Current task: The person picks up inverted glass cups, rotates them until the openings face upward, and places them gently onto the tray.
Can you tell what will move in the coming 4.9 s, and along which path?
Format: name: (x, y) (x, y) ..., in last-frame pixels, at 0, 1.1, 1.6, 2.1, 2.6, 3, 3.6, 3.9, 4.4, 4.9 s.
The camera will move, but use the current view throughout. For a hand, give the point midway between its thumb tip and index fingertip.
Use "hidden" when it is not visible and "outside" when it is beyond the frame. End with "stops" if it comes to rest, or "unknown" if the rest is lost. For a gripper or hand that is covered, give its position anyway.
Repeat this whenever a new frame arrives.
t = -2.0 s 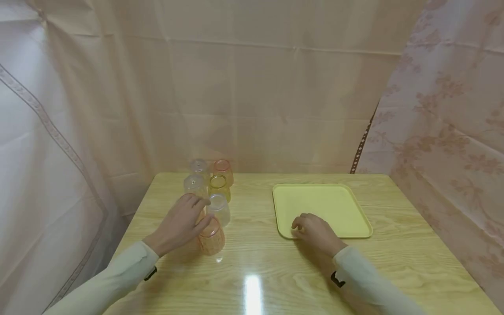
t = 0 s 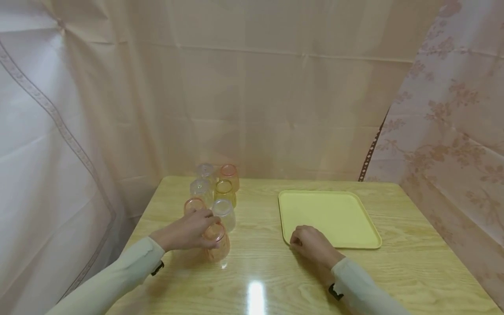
orange translucent cup: (217, 242) (229, 240) (235, 236) (239, 234) (247, 229) (255, 227) (261, 223) (265, 219) (279, 213) (292, 208)
left hand: (220, 234) (228, 233) (229, 232) (234, 228) (240, 224) (245, 224) (250, 224) (249, 226) (250, 232) (267, 235)
right hand: (292, 246) (293, 247) (292, 246) (289, 243) (278, 236) (273, 231) (276, 226) (278, 224) (291, 216) (302, 212)

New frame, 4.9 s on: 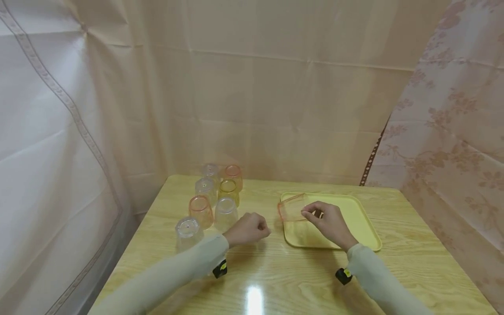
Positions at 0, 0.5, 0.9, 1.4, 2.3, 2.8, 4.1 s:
orange translucent cup: (294, 208) (300, 207) (304, 204) (309, 203) (325, 203) (333, 203) (351, 201)
left hand: (269, 234) (275, 234) (279, 239) (283, 238) stops
right hand: (303, 212) (310, 210) (315, 207) (320, 207) (335, 204) (341, 205) (356, 203)

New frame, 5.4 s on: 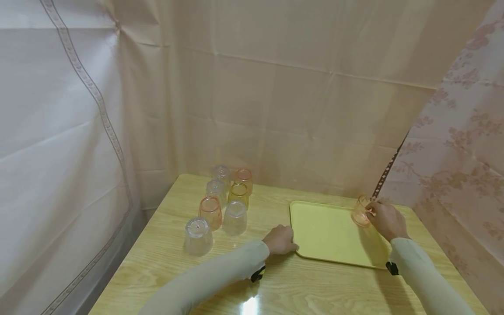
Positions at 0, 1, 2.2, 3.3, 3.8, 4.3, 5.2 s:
left hand: (293, 249) (293, 249) (292, 246) (290, 243) (278, 237) (254, 230) (218, 227)
right hand: (366, 211) (354, 221) (310, 249) (302, 256) stops

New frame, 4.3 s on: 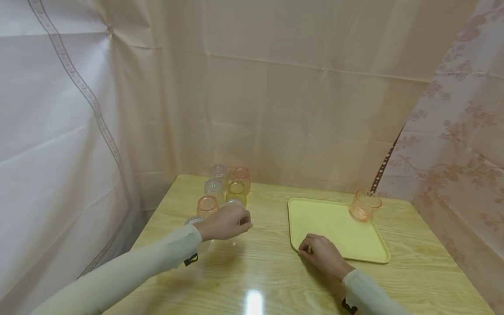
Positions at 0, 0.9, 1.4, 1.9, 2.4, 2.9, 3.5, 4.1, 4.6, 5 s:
clear glass cup: (194, 222) (194, 222) (194, 222) (194, 235) (191, 239) (193, 240) (201, 241) (211, 245) (223, 247) (235, 247)
left hand: (251, 228) (215, 225) (206, 229) (203, 227) (203, 228) (203, 229) (206, 230) (214, 232) (225, 236) (233, 237)

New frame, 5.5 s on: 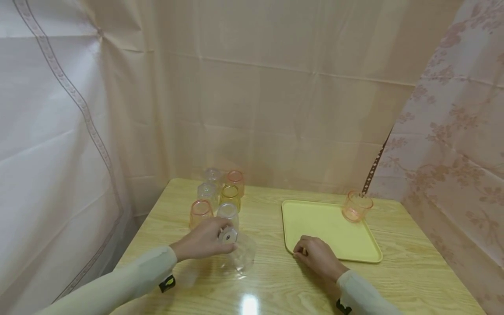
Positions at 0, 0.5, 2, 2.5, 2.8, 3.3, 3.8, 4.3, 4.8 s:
clear glass cup: (238, 249) (244, 248) (266, 242) (270, 242) (271, 241) (273, 239) (277, 236) (286, 231) (296, 226)
left hand: (236, 240) (244, 239) (263, 236) (265, 236) (266, 236) (268, 234) (270, 234) (268, 237) (272, 243)
right hand: (294, 254) (294, 254) (295, 237) (290, 243) (290, 244) (291, 241) (295, 237) (302, 230) (309, 226)

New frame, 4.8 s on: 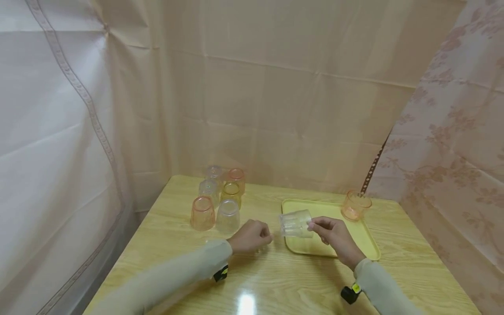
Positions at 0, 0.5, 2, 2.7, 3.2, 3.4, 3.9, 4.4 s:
clear glass cup: (296, 224) (301, 222) (313, 217) (326, 217) (335, 218) (339, 220) (349, 223) (355, 225)
left hand: (272, 240) (274, 242) (283, 241) stops
right hand: (309, 224) (315, 222) (324, 217) (337, 216) (345, 218) (348, 219) (358, 220) (362, 222)

